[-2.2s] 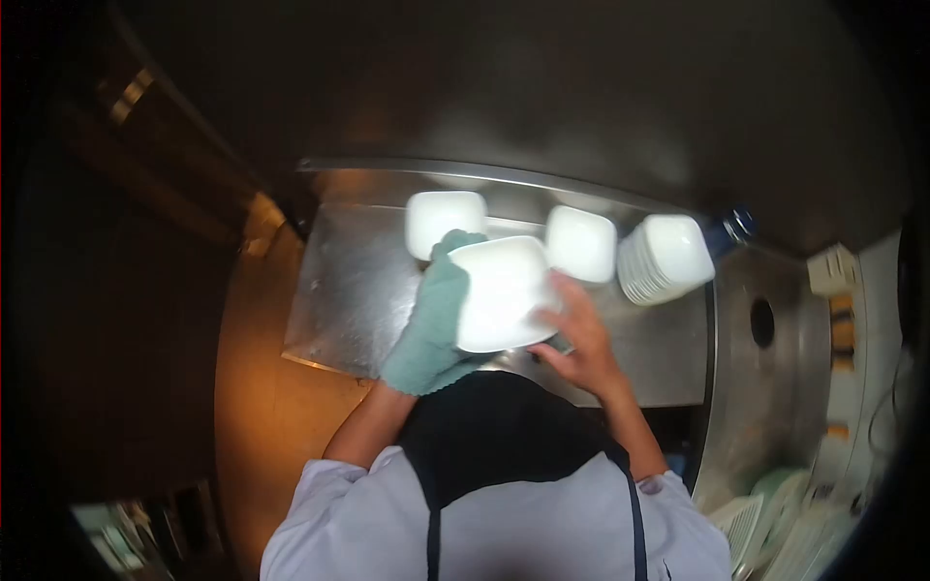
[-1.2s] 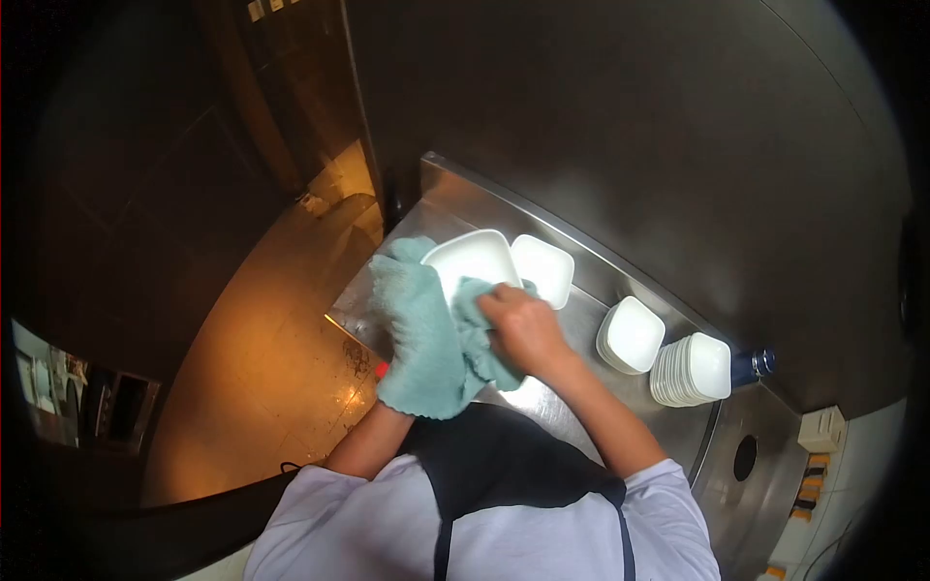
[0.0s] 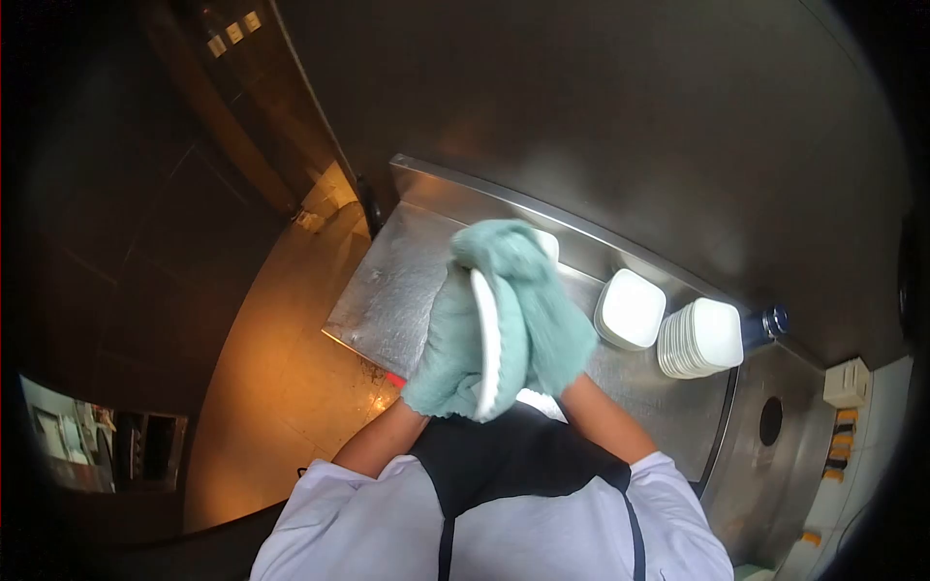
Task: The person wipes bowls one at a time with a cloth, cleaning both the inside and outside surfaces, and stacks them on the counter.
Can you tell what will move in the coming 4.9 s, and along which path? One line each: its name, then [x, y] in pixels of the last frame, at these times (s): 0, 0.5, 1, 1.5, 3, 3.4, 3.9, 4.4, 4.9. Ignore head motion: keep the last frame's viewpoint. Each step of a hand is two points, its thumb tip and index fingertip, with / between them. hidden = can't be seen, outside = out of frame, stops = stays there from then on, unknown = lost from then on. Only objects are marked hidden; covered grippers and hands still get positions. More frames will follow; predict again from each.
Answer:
teal cloth: [509, 320] [467, 325] [492, 295] [507, 301] [470, 358] [445, 337] [495, 296] [449, 288] [472, 269]
white square bowl: [490, 337] [500, 252] [529, 254] [521, 239] [521, 239] [521, 239] [521, 239] [521, 239] hidden
white square bowl: [632, 306] [632, 306] [632, 306] [652, 292] [528, 312] [496, 274] [494, 341] [510, 247] [539, 233]
left hand: [503, 315]/[499, 289] [478, 255]/[475, 238] [506, 227]/[502, 222] [532, 241]/[526, 254] [504, 324]/[514, 298] [473, 295]/[491, 282] [496, 302]/[508, 289] [474, 231]/[481, 228] [495, 201]/[494, 208]
right hand: [500, 334]/[505, 284] [490, 377]/[489, 342] [551, 364]/[554, 337] [633, 337]/[635, 335] [535, 325]/[541, 302] [510, 345]/[513, 317] [508, 317]/[516, 277] [468, 384]/[467, 372] [626, 344]/[638, 329]

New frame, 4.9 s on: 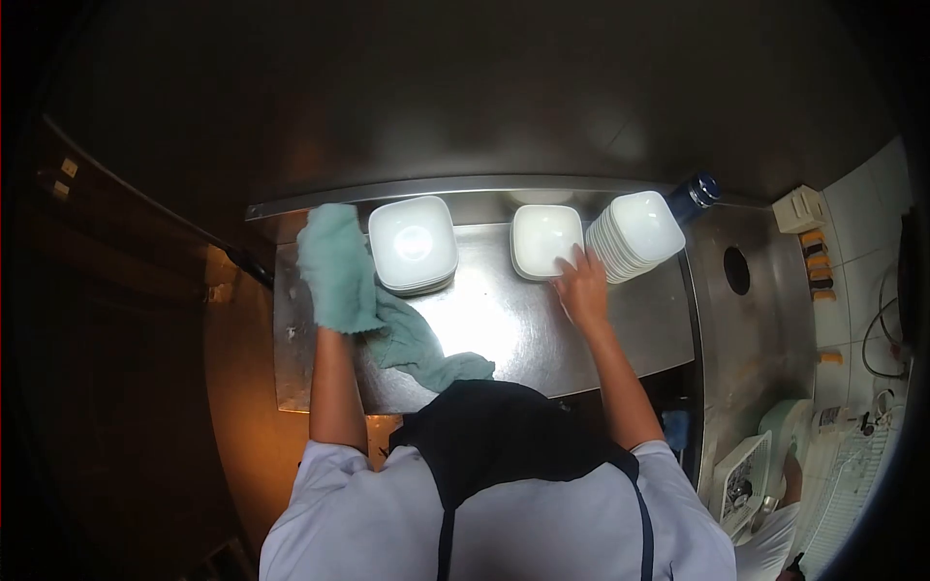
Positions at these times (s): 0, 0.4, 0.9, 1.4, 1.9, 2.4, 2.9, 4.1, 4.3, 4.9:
teal cloth: [363, 302] [369, 335] [398, 354] [351, 359] [339, 353] [366, 341] [356, 359] [416, 284] [379, 336] [376, 306]
white square bowl: [548, 240] [536, 248] [466, 291] [312, 247] [355, 242] [405, 242] [365, 273] [406, 327] [393, 266] [416, 241]
left hand: [349, 221]/[353, 226] [372, 289]/[368, 290] [484, 320]/[444, 250] [271, 293]/[281, 267] [318, 283]/[332, 259] [333, 291]/[342, 271] [338, 298]/[349, 265] [395, 275]/[406, 265] [366, 247]/[371, 237] [376, 223]/[373, 219]
right hand: [559, 279]/[564, 259] [542, 290]/[547, 285] [497, 340]/[514, 293] [485, 364]/[485, 333] [349, 324]/[338, 298] [352, 278]/[348, 255] [401, 252]/[393, 225] [403, 240]/[383, 248] [409, 321]/[404, 316] [556, 269]/[573, 259]

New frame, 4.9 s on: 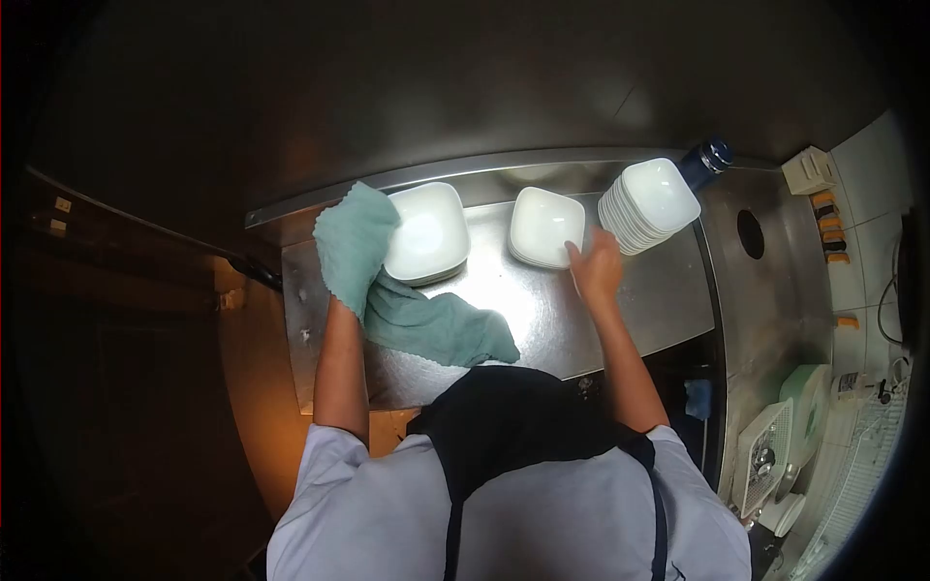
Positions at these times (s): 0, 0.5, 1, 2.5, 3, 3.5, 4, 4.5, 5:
teal cloth: [389, 302] [351, 319] [476, 314] [420, 346] [409, 332] [397, 307] [410, 344] [374, 322] [385, 295]
white square bowl: [424, 231] [338, 254] [338, 254] [338, 254] [338, 254] [338, 254] [338, 254] [338, 254] hidden
white square bowl: [548, 227] [552, 229] [554, 289] [428, 224] [442, 243] [424, 288] [359, 278] [373, 237] [421, 224]
left hand: [380, 217]/[377, 212] [290, 245]/[319, 253] [515, 252]/[533, 237] [409, 268]/[425, 250] [387, 264]/[402, 246] [384, 263]/[401, 244] [352, 258]/[368, 241] [346, 234]/[346, 222] [374, 208]/[372, 206]
right hand: [571, 245]/[588, 233] [587, 234]/[599, 231] [609, 266]/[611, 258] [422, 299]/[402, 259] [456, 323]/[442, 306] [482, 362]/[460, 285] [426, 374]/[413, 306] [421, 333]/[405, 311] [469, 345]/[465, 322]

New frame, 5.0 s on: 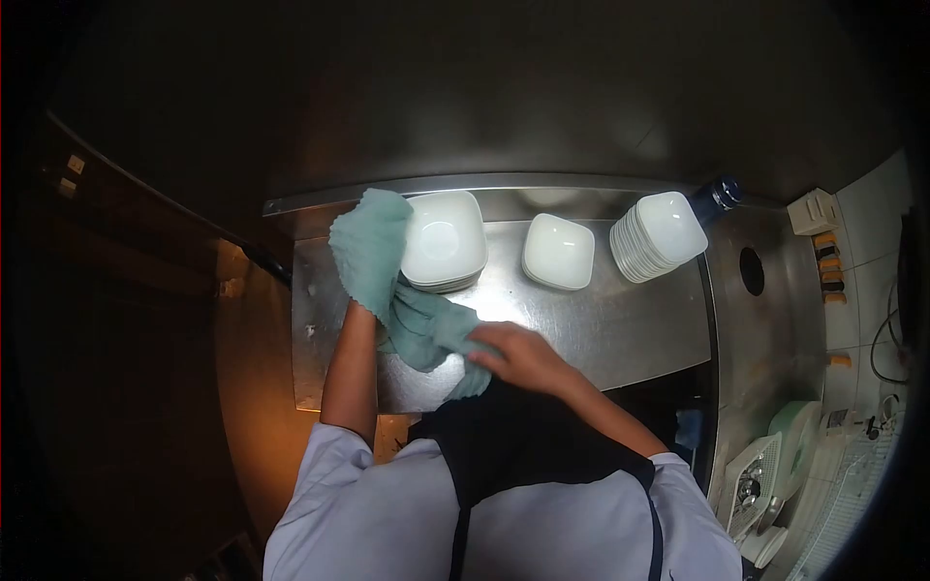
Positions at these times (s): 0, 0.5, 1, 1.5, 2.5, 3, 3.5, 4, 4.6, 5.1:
teal cloth: [400, 302] [396, 314] [420, 376] [399, 396] [423, 373] [396, 368] [454, 306] [398, 334] [401, 303] [383, 307]
white square bowl: [442, 237] [417, 242] [417, 242] [417, 242] [417, 242] [417, 242] [417, 242] [417, 242] hidden hidden
white square bowl: [559, 250] [561, 252] [497, 334] [406, 271] [437, 281] [431, 272] [458, 373] [405, 260] [442, 234] [436, 230]
left hand: [397, 216]/[396, 213] [395, 264]/[389, 254] [454, 295]/[477, 267] [344, 288]/[368, 258] [390, 306]/[406, 271] [397, 296]/[404, 270] [418, 307]/[426, 290] [389, 261]/[385, 252] [401, 207]/[403, 202] [356, 244]/[361, 246]
right hand: [478, 359]/[475, 337] [568, 291]/[569, 286] [537, 370]/[532, 353] [491, 396]/[479, 352] [428, 298]/[432, 282] [424, 346]/[422, 323] [484, 311]/[465, 262] [438, 370]/[428, 344] [476, 371]/[471, 355] [579, 295]/[577, 288]

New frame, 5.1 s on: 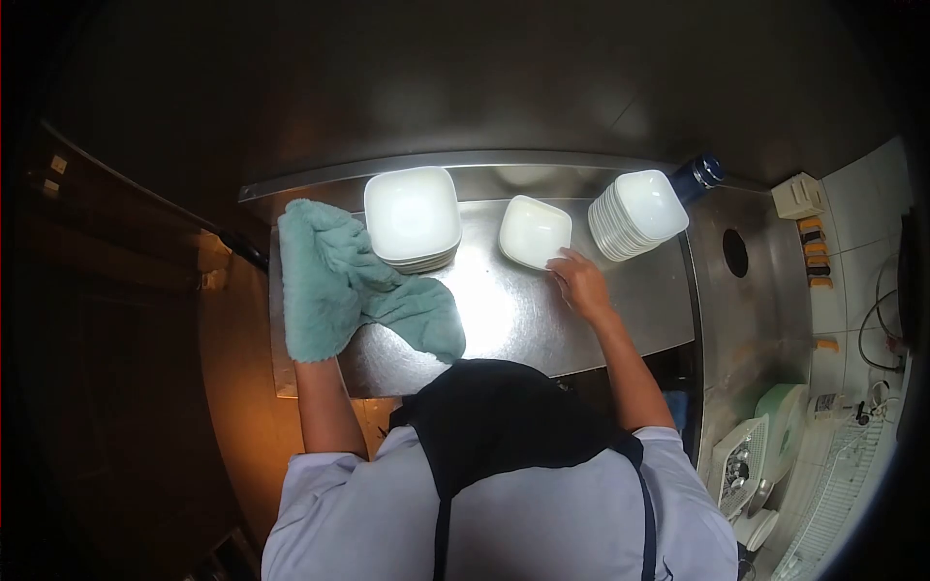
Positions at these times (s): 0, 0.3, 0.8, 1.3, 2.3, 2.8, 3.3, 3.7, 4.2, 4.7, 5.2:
teal cloth: [352, 288] [369, 313] [373, 341] [324, 344] [369, 352] [358, 357] [384, 269] [408, 313] [357, 300] [374, 283] [362, 285]
white square bowl: [535, 231] [539, 245] [479, 305] [233, 276] hidden hidden [366, 369] [367, 298] [371, 244] [419, 211] [411, 204]
left hand: [324, 224]/[328, 227] [405, 273]/[398, 276] [398, 262]/[433, 244] [247, 296]/[267, 271] unknown
right hand: [556, 274]/[554, 266] [561, 286]/[559, 277] [502, 328]/[543, 244] [504, 356]/[502, 320] [438, 303]/[436, 279] [455, 285]/[445, 247] [400, 293]/[371, 242] [401, 401]/[377, 352] [409, 312]/[413, 323] [448, 355]/[462, 349] [555, 275]/[553, 263]

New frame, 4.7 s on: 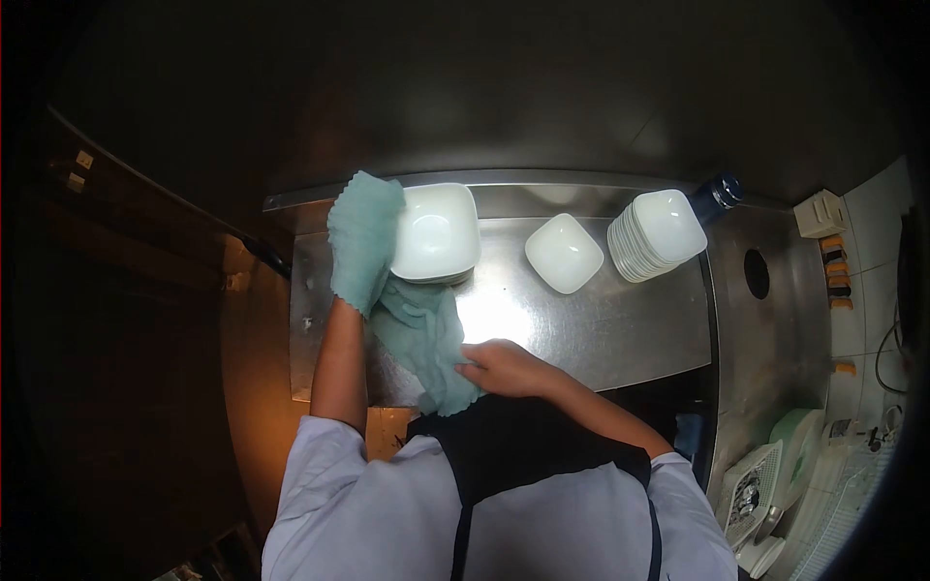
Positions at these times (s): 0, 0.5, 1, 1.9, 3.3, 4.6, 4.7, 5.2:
teal cloth: [389, 298] [377, 300] [412, 355] [384, 353] [365, 361] [373, 309] [371, 297] [377, 276]
white square bowl: [564, 253] [564, 253] [497, 327] [318, 278] [373, 265] [402, 227] [418, 219] [434, 220]
left hand: [390, 193]/[382, 199] [322, 238]/[335, 241] [449, 284]/[456, 283] [314, 298]/[324, 283] [335, 278]/[342, 257] [368, 214]/[369, 210] [374, 208]/[373, 205] [379, 176]/[374, 196]
right hand: [458, 370]/[473, 365] [570, 295]/[569, 283] [562, 371]/[546, 357] [548, 363]/[545, 304] [472, 342]/[452, 308] [425, 362]/[429, 364] [433, 380]/[442, 380] [508, 325]/[505, 314]

